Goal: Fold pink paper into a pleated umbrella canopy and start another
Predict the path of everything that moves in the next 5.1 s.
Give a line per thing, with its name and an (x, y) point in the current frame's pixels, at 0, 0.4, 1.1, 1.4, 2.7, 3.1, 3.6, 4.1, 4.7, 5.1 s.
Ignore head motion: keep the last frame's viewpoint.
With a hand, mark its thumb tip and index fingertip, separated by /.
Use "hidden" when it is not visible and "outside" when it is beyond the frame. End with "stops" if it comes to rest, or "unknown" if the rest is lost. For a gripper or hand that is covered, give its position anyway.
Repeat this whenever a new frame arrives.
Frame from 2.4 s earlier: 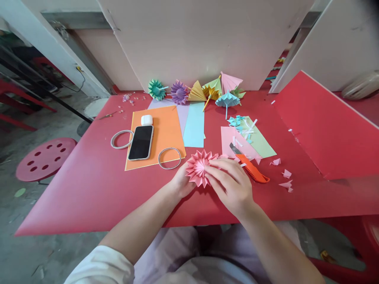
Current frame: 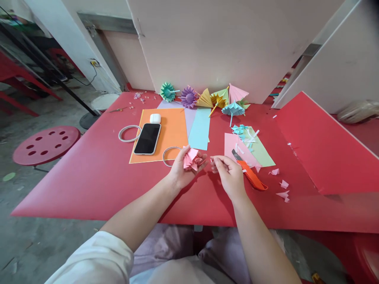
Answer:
pink pleated paper canopy: (191, 160) (197, 163) (202, 169) (203, 169) (208, 165) (209, 165) (207, 163) (209, 163) stops
left hand: (191, 145)/(195, 152) (196, 147)/(203, 153) (202, 154)/(213, 161) (203, 153)/(214, 163) (204, 155)/(209, 155) (204, 153)/(210, 155) (200, 151)/(207, 151) stops
right hand: (216, 159)/(211, 159) (209, 166)/(207, 152) (213, 163)/(211, 152) (215, 163)/(214, 157) (223, 162)/(214, 157) (225, 161)/(217, 157) (225, 166)/(216, 162) (230, 160)/(220, 156) (230, 158)/(223, 153) (229, 157)/(224, 151)

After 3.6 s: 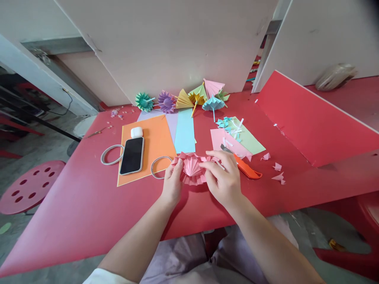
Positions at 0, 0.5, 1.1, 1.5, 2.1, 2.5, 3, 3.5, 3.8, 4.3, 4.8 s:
pink pleated paper canopy: (192, 169) (195, 167) (197, 166) (197, 166) (194, 163) (196, 168) (192, 172) (184, 168) (184, 164) (191, 162) (191, 166)
left hand: (182, 158)/(191, 155) (184, 158)/(192, 157) (185, 156)/(193, 155) (185, 155)/(194, 154) (188, 158)/(191, 153) (180, 154)/(190, 147) (190, 158)/(196, 157) (184, 157)/(185, 154) (171, 150)/(186, 151) (183, 154)/(196, 152) (185, 155)/(200, 154)
right hand: (211, 167)/(200, 166) (215, 159)/(204, 158) (216, 157)/(208, 153) (215, 156)/(208, 151) (195, 169)/(196, 151) (200, 172)/(201, 159) (193, 177)/(192, 161) (195, 178)/(195, 163) (198, 179)/(198, 164) (198, 161)/(194, 159) (199, 167)/(192, 164)

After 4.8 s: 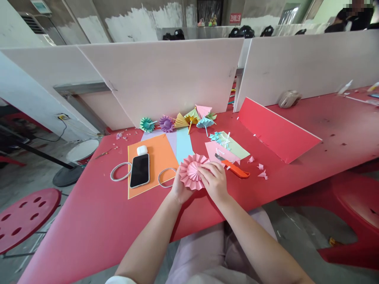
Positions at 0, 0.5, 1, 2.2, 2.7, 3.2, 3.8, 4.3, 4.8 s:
pink pleated paper canopy: (194, 171) (197, 172) (190, 167) (199, 156) (196, 152) (173, 147) stops
orange utility knife: (233, 167) (233, 167) (233, 167) (233, 167) (233, 167) (233, 167) (225, 165) (231, 157) (230, 160)
left hand: (189, 162)/(200, 161) (180, 162)/(202, 162) (190, 164)/(189, 157) (204, 161)/(202, 146) (200, 158)/(197, 145) (178, 146)/(170, 139) (219, 173)/(219, 160) (214, 170)/(215, 164) (212, 168)/(213, 163)
right hand: (200, 170)/(195, 168) (203, 171)/(198, 167) (212, 184)/(207, 180) (206, 173)/(208, 171) (213, 170)/(214, 170) (218, 168)/(212, 169) (229, 162)/(227, 156) (238, 158)/(235, 152) (214, 170)/(215, 164)

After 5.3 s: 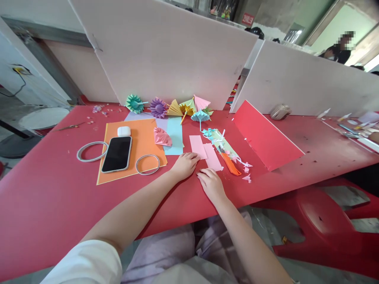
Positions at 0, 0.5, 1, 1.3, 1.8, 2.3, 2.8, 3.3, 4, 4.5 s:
pink paper strip: (198, 147) (196, 147) (190, 148) stops
wider pink paper strip: (213, 157) (212, 157) (203, 158) (203, 158) (198, 162) stops
left hand: (196, 162)/(200, 159) (212, 179)/(214, 168) (201, 177)/(203, 168) (201, 177)/(203, 168) (196, 179)/(197, 171) (180, 159)/(182, 153) (135, 148)/(120, 141) (166, 156)/(165, 145) (192, 180)/(193, 171) (190, 179)/(192, 171)
right hand: (200, 175)/(195, 173) (223, 179)/(219, 175) (219, 170)/(214, 164) (214, 174)/(211, 167) (199, 155)/(196, 149) (207, 152)/(206, 146) (207, 153)/(204, 148) (200, 154)/(199, 149) (202, 161)/(202, 154) (211, 162)/(211, 154)

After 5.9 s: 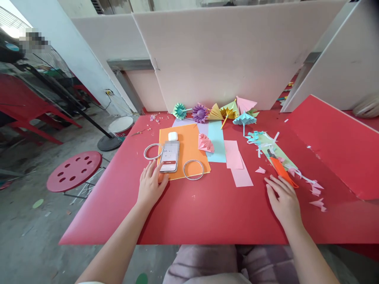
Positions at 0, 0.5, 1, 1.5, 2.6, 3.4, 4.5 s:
thin silver bangle: (193, 170) (193, 170) (193, 170) (193, 170) (193, 170) (193, 170) (189, 154)
left hand: (166, 175)/(163, 163) (172, 177)/(172, 165) (187, 175)/(192, 167) (154, 164)/(155, 156) (179, 153)/(166, 143) (195, 166)/(190, 160) (197, 159)/(199, 156)

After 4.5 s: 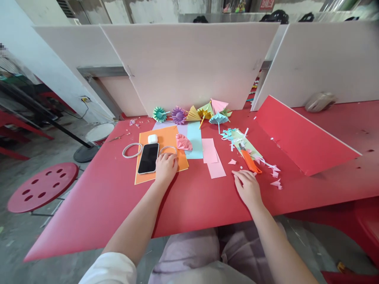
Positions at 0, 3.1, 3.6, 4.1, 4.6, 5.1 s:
right hand: (237, 176)/(231, 172) (227, 180)/(225, 173) (224, 185)/(219, 177) stops

